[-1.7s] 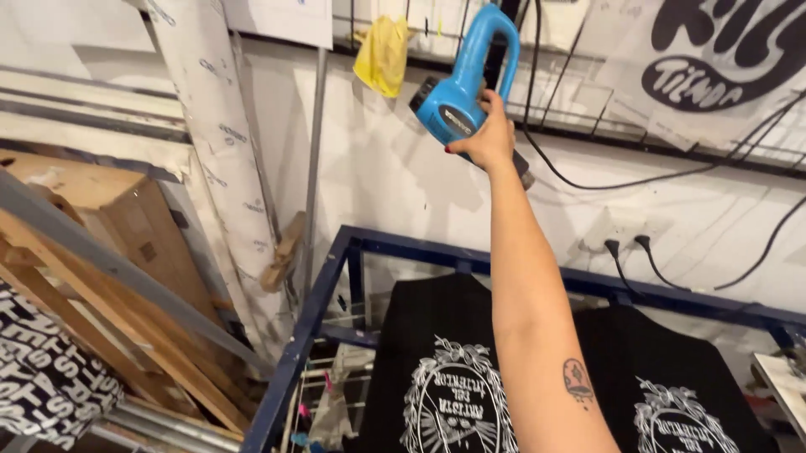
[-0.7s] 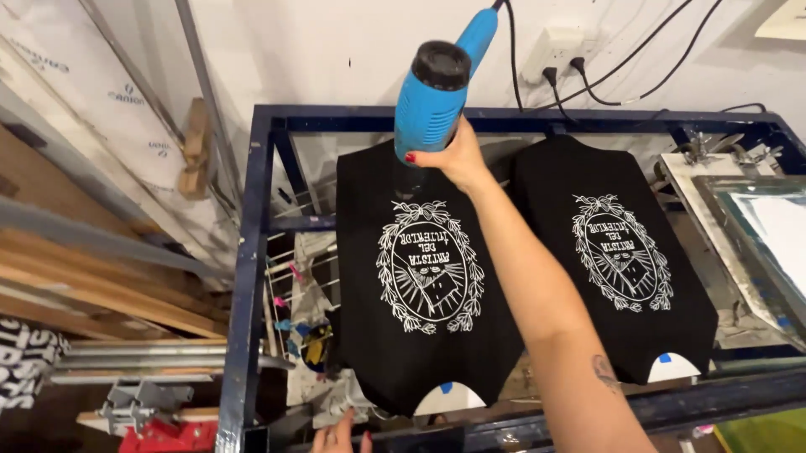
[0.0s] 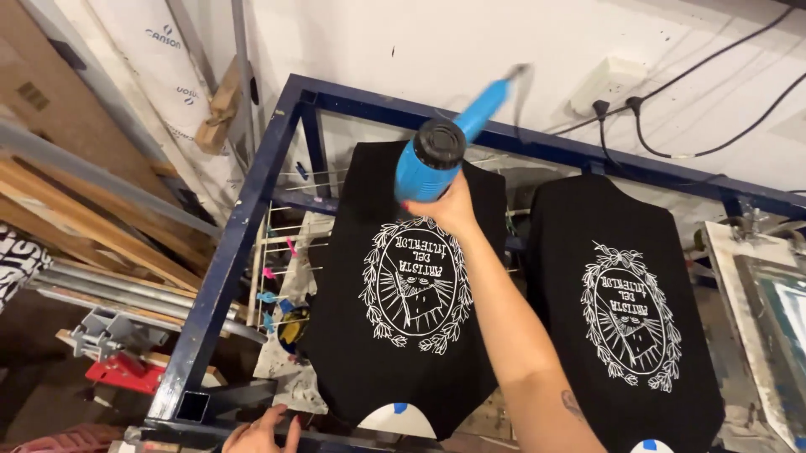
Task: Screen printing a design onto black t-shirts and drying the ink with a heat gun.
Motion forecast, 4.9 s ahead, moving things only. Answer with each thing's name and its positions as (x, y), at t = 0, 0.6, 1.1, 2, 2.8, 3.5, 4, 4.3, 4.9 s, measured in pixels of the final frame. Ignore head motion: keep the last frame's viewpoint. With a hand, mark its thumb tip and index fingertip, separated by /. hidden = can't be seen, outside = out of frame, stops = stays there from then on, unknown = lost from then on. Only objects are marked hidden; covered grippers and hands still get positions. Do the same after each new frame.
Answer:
blue heat gun: (435, 161) (443, 159) (461, 166) (484, 197) (519, 241) (515, 290) (492, 267) (461, 252) (413, 220)
left hand: (297, 416)/(287, 408) (296, 411)/(284, 404) (297, 404)/(284, 398) (291, 408)/(278, 401) (289, 407)/(276, 399) (292, 406)/(280, 397) (297, 405)/(285, 395) stops
right hand: (404, 204)/(433, 156) (412, 201)/(439, 156) (432, 213)/(442, 170) (455, 244)/(465, 201) (484, 284)/(498, 245) (490, 346)/(494, 301) (455, 300)/(477, 256) (427, 287)/(446, 249) (384, 267)/(403, 219)

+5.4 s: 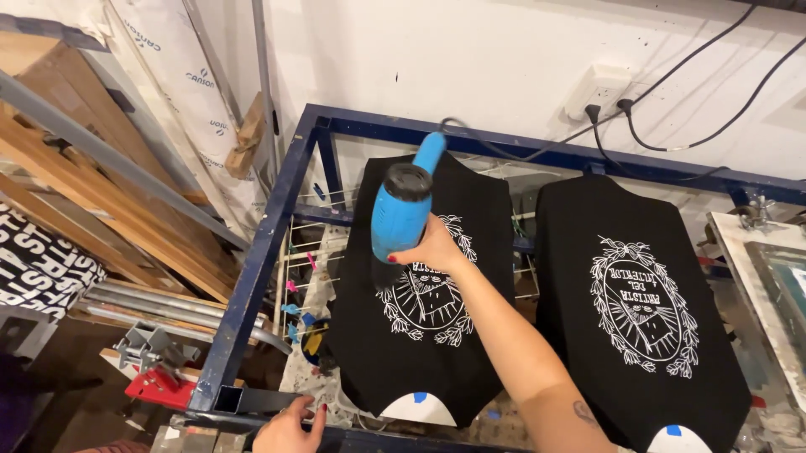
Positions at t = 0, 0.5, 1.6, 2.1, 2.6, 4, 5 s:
blue heat gun: (403, 208) (437, 207) (504, 253) (528, 262) (487, 279) (426, 210) (434, 171)
right hand: (389, 257)/(396, 210) (413, 246)/(441, 192) (486, 304)/(484, 260) (496, 302)/(513, 265) (468, 331)/(470, 287) (398, 252)/(420, 215) (403, 207)/(434, 170)

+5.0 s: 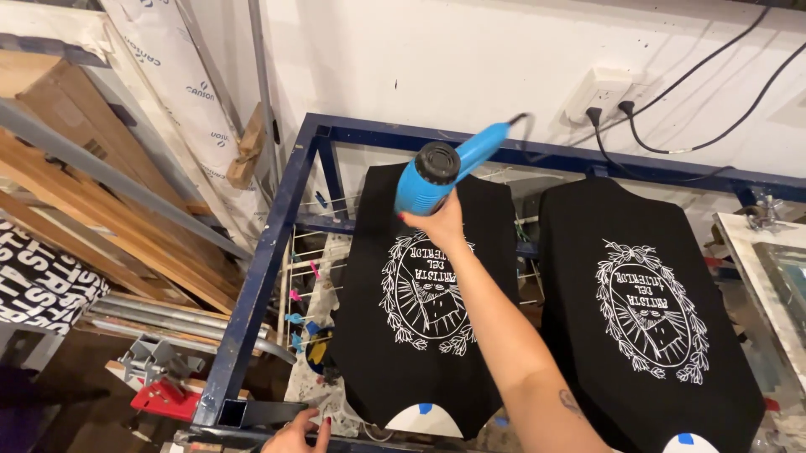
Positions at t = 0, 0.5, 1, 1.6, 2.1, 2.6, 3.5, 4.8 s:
blue heat gun: (431, 176) (449, 201) (469, 219) (487, 228) (493, 253) (506, 255) (525, 296) (453, 253)
right hand: (401, 214)/(432, 175) (421, 234)/(463, 196) (440, 261)/(455, 226) (455, 264)/(489, 219) (460, 293)/(476, 253) (474, 287)/(513, 242) (491, 344)/(501, 301) (420, 293)/(456, 240)

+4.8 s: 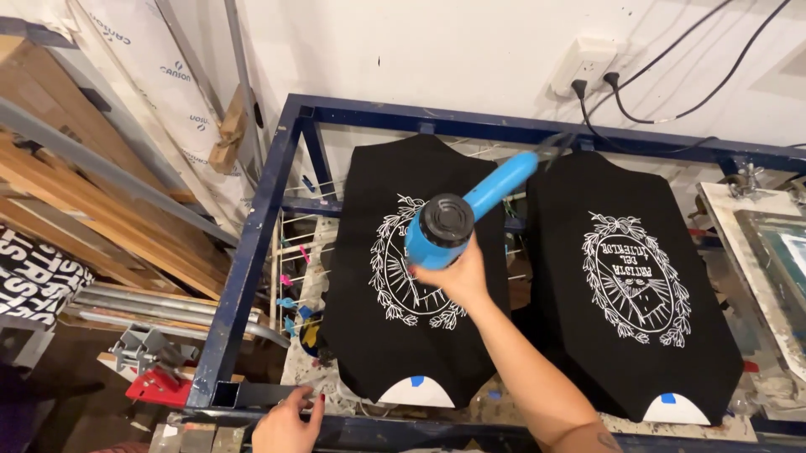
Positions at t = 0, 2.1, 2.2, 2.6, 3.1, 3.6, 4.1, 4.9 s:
blue heat gun: (443, 229) (450, 157) (461, 155) (474, 153) (482, 180) (508, 184) (506, 215) (525, 239)
right hand: (412, 269)/(446, 216) (422, 200)/(451, 159) (434, 190)/(460, 156) (444, 185)/(483, 155) (453, 218)/(476, 181) (470, 213)/(513, 178) (475, 254)/(490, 219) (486, 270)/(515, 233)

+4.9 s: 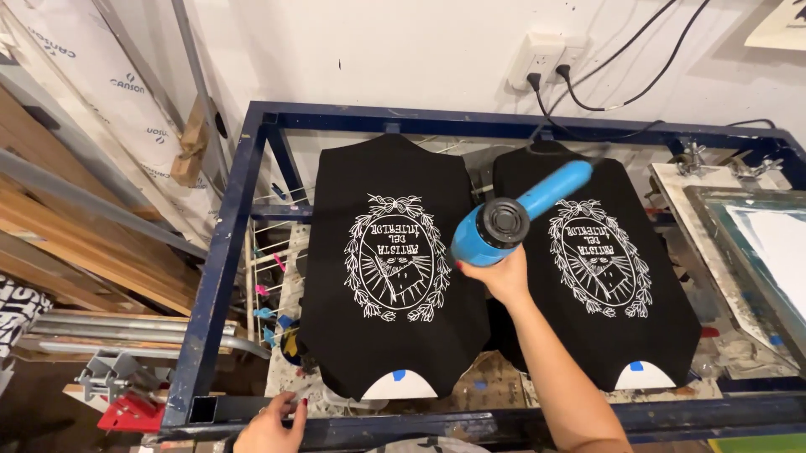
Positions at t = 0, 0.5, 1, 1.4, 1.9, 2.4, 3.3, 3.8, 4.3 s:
blue heat gun: (494, 229) (487, 258) (475, 248) (447, 230) (401, 224) (388, 181) (393, 157) (411, 151) (441, 162)
right hand: (459, 262)/(483, 224) (459, 307)/(469, 262) (441, 287)/(461, 241) (417, 264)/(444, 221) (378, 269)/(398, 219) (365, 221)/(392, 178) (372, 197)/(393, 157) (390, 185)/(425, 144) (415, 201)/(437, 164)

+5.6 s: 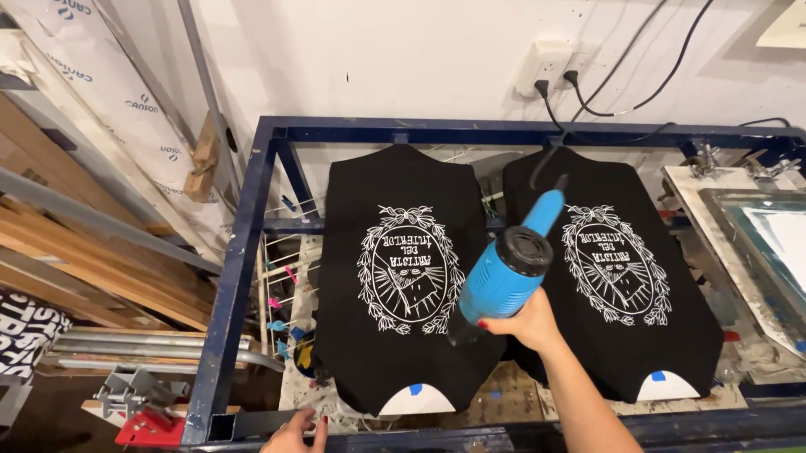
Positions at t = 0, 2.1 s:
blue heat gun: (506, 272) (446, 190)
left hand: (330, 416)/(317, 412) (339, 430)/(326, 421)
right hand: (480, 317)/(494, 277) (418, 222)/(449, 185)

